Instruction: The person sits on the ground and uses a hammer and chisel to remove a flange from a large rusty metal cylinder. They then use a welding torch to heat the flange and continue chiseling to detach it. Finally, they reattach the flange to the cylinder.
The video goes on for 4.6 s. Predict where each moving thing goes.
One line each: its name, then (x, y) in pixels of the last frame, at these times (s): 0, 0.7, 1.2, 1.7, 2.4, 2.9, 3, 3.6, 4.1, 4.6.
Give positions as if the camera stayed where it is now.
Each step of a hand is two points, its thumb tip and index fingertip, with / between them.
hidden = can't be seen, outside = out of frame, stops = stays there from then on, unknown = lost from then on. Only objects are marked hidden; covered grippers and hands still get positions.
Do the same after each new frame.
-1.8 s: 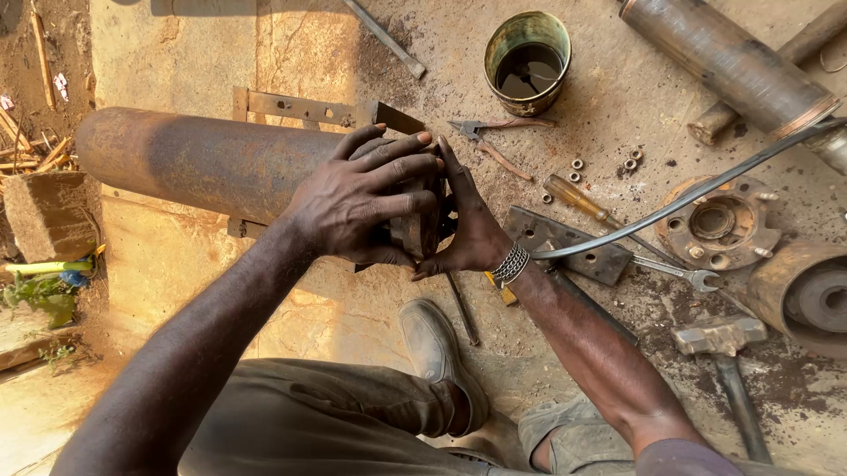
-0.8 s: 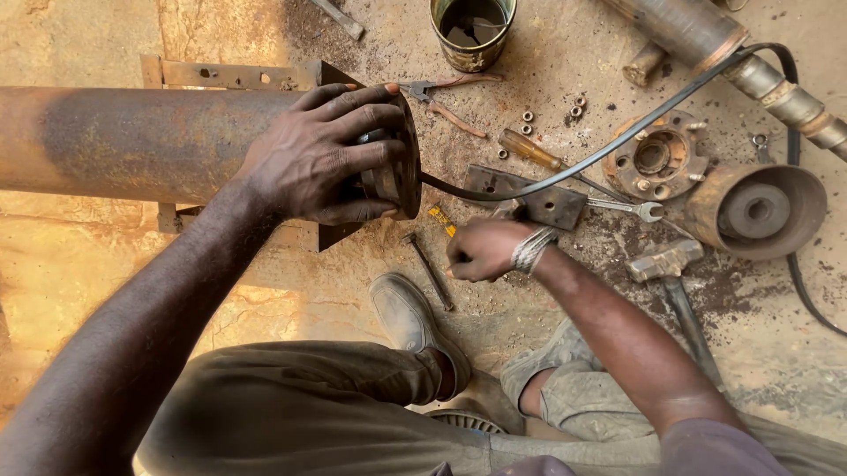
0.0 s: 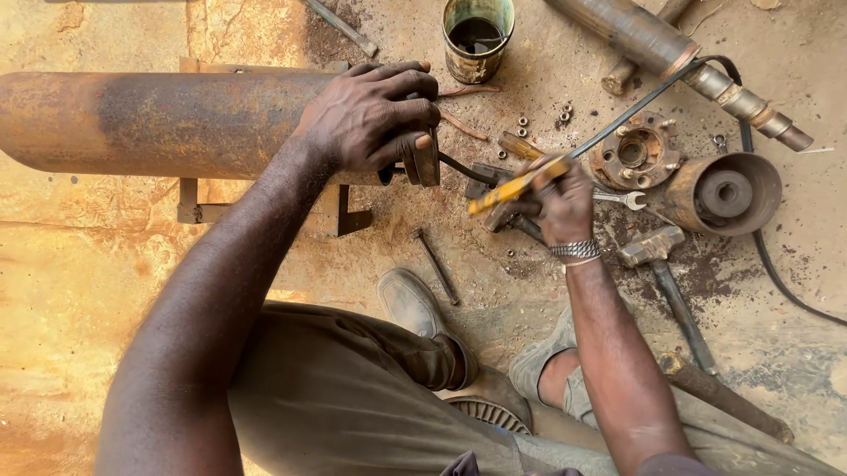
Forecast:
round metal flange with studs: (422, 136) (418, 138) (415, 138) (411, 129) (446, 127) (457, 125) (449, 125) (452, 123) (438, 128) (423, 126)
yellow utility knife: (519, 186) (504, 159) (503, 158) (496, 163) (507, 138) (535, 133) (509, 137) (507, 132) (526, 129) (525, 138)
left hand: (429, 140)/(433, 115) (424, 130)/(426, 112) (422, 129)/(422, 117) (371, 174)/(354, 182) (436, 155)/(421, 114) (412, 153)/(429, 122) (416, 164)/(427, 118) (468, 151)/(453, 107) (441, 152)/(430, 112) (488, 208)/(463, 186)
right hand: (537, 168)/(533, 166) (510, 152)/(546, 146) (527, 153)/(567, 152) (501, 141)/(533, 138) (569, 120)/(603, 115) (590, 120)/(623, 119) (569, 118)/(605, 116) (567, 112)/(610, 110) (576, 115)/(611, 111) (546, 121)/(583, 123)

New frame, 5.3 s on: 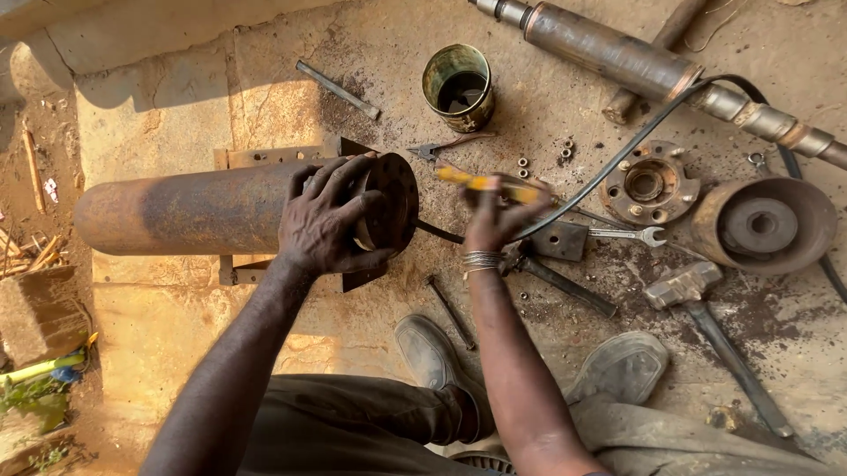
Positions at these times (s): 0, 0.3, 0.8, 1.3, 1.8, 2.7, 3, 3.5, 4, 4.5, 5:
large rusty metal cylinder: (225, 210) (225, 210) (225, 210) (225, 210) (225, 210) (221, 210) (221, 214) (223, 214) (244, 203) (210, 211) (204, 212)
round metal flange with studs: (390, 205) (382, 208) (378, 208) (376, 205) (380, 200) (408, 199) (438, 201) (415, 204) (396, 196) (389, 187) (389, 189)
yellow utility knife: (490, 185) (476, 181) (455, 199) (452, 205) (473, 216) (488, 306) stops
small hammer with steel pipe handle: (556, 278) (556, 278) (556, 278) (556, 278) (556, 278) (556, 278) (556, 278) (556, 278) (556, 278) (544, 259) (434, 272)
left hand: (389, 257)/(378, 198) (388, 262)/(375, 198) (386, 255)/(375, 207) (387, 252)/(373, 211) (356, 198)/(350, 154) (337, 175)/(329, 174) (341, 186)/(325, 173) (360, 197)/(330, 177) (354, 242)/(349, 161) (377, 239)/(395, 167) (386, 218)/(402, 172)
right hand: (486, 173)/(535, 172) (474, 174)/(517, 172) (461, 186)/(511, 178) (458, 194)/(504, 187) (478, 195)/(506, 165) (464, 90)/(470, 76) (453, 245)/(449, 188) (424, 269)/(418, 185) (525, 300)/(541, 295) (556, 267)/(559, 243) (455, 240)/(448, 239)

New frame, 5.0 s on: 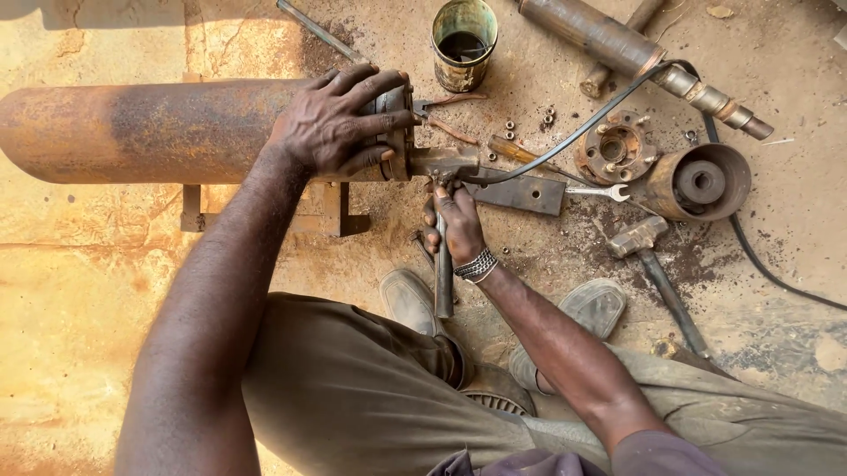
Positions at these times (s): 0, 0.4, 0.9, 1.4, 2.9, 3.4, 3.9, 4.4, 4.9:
small hammer with steel pipe handle: (443, 212) (448, 203) (450, 187) (459, 187) (447, 153) (458, 154) (461, 209) (441, 208) (443, 192)
left hand: (394, 157)/(410, 114) (390, 175)/(410, 119) (381, 201)/(412, 143) (376, 201)/(409, 147) (359, 206)/(404, 153) (375, 204)/(400, 113) (375, 202)/(409, 135) (383, 195)/(404, 131) (379, 198)/(399, 134)
right hand: (449, 192)/(439, 193) (443, 181)/(440, 192) (435, 170)/(436, 178) (443, 167)/(441, 171) (429, 132)/(427, 136) (442, 135)/(443, 140) (438, 191)/(438, 193) (420, 198)/(428, 198) (424, 175)/(430, 181)

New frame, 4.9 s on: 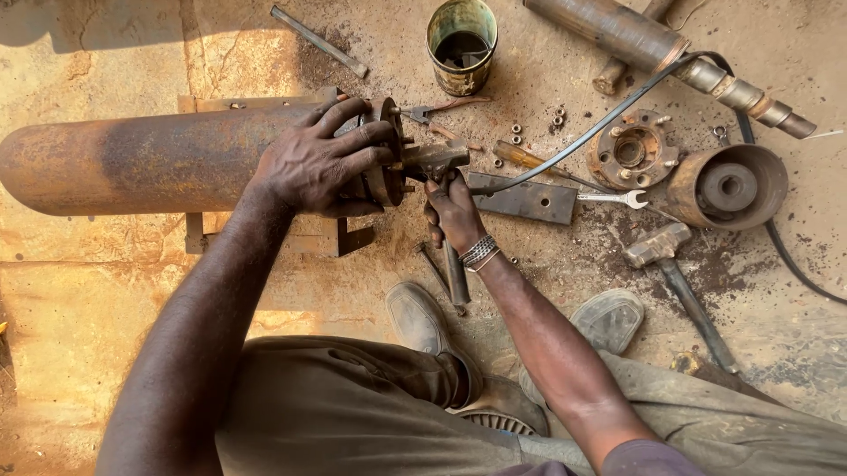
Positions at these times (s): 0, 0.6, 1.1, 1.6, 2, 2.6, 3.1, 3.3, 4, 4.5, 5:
small hammer with steel pipe handle: (443, 208) (434, 208) (453, 199) (438, 177) (450, 166) (449, 217) (691, 311) (757, 280) (691, 126) (584, 181) (724, 144)
long dark hex-head bolt: (438, 275) (438, 275) (438, 275) (438, 275) (438, 275) (438, 275) (438, 275) (440, 284) (514, 202) (459, 130) (456, 136)
left hand: (376, 217)/(395, 150) (373, 222)/(394, 157) (371, 221)/(388, 159) (369, 225)/(386, 163) (371, 223)/(389, 158) (381, 137)/(398, 107) (506, 228)/(489, 217) (483, 251)/(455, 252) (534, 198)/(536, 182) (492, 126)/(493, 118) (488, 134)/(488, 117)
right hand: (426, 185)/(434, 191) (436, 179)/(436, 184) (434, 178)/(435, 176) (424, 155)/(429, 163) (431, 143)/(434, 147) (432, 196)/(436, 191) (666, 285)/(659, 271) (747, 254)/(723, 243) (699, 114)/(675, 96) (575, 149)/(565, 154) (743, 104)/(716, 123)

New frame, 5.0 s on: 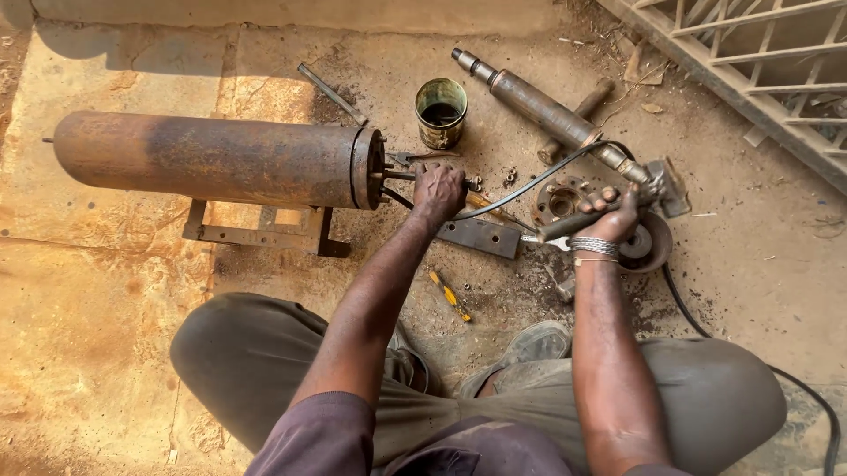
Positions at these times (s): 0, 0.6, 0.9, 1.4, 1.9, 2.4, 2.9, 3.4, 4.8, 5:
small hammer with steel pipe handle: (625, 205) (538, 219) (599, 211) (512, 246) (556, 230) (517, 216) (550, 229) (498, 201) (523, 238) (558, 244)
long dark hex-head bolt: (430, 178) (433, 186) (432, 194) (437, 189) (433, 162) (434, 162) (428, 147) (425, 158) (420, 195) (422, 195)
left hand: (456, 182)/(458, 170) (460, 180)/(456, 181) (459, 182)/(454, 185) (469, 181)/(463, 181) (470, 145)/(461, 154) (467, 150)/(460, 159) (455, 139)/(452, 136) (452, 154)/(445, 162) (406, 166)/(447, 165) (406, 167)/(446, 165)
right hand: (635, 178)/(618, 189) (530, 189)/(524, 194) (604, 185)/(591, 191) (498, 229)/(497, 226) (554, 206)/(547, 206) (501, 212)/(497, 204) (544, 207)/(542, 205) (477, 192)/(480, 187) (511, 210)/(513, 210) (555, 215)/(549, 212)

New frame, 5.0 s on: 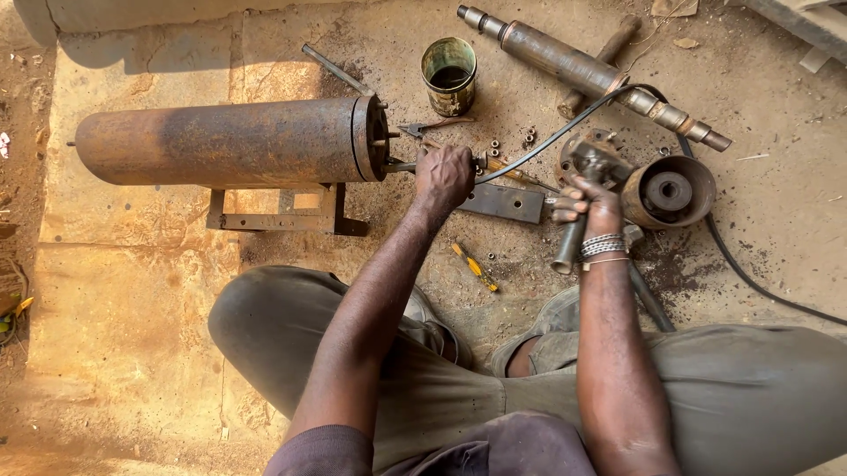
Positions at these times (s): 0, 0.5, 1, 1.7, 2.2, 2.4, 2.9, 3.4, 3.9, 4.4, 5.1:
small hammer with steel pipe handle: (585, 202) (524, 211) (610, 192) (526, 206) (673, 169) (533, 181) (570, 183) (530, 167) (562, 189) (519, 183) (607, 173)
long dark hex-head bolt: (437, 165) (443, 164) (439, 143) (460, 132) (443, 134) (442, 137) (437, 119) (444, 129) (438, 140) (438, 144) (435, 155)
left hand: (418, 138)/(460, 131) (431, 140)/(450, 129) (481, 121)/(470, 130) (494, 120)/(489, 123) (474, 116)/(466, 129) (476, 120)/(467, 133) (472, 101)/(467, 108) (481, 119)/(474, 125) (466, 123)/(466, 130) (470, 131)/(464, 136) (465, 142)/(463, 139)
right hand: (580, 172)/(574, 169) (507, 197)/(508, 189) (606, 169)/(604, 166) (511, 195)/(510, 184) (660, 148)/(658, 150) (508, 183)/(513, 171) (561, 170)/(561, 163) (505, 173)/(512, 160) (551, 177)/(554, 173) (500, 183)/(507, 175) (587, 162)/(590, 166)

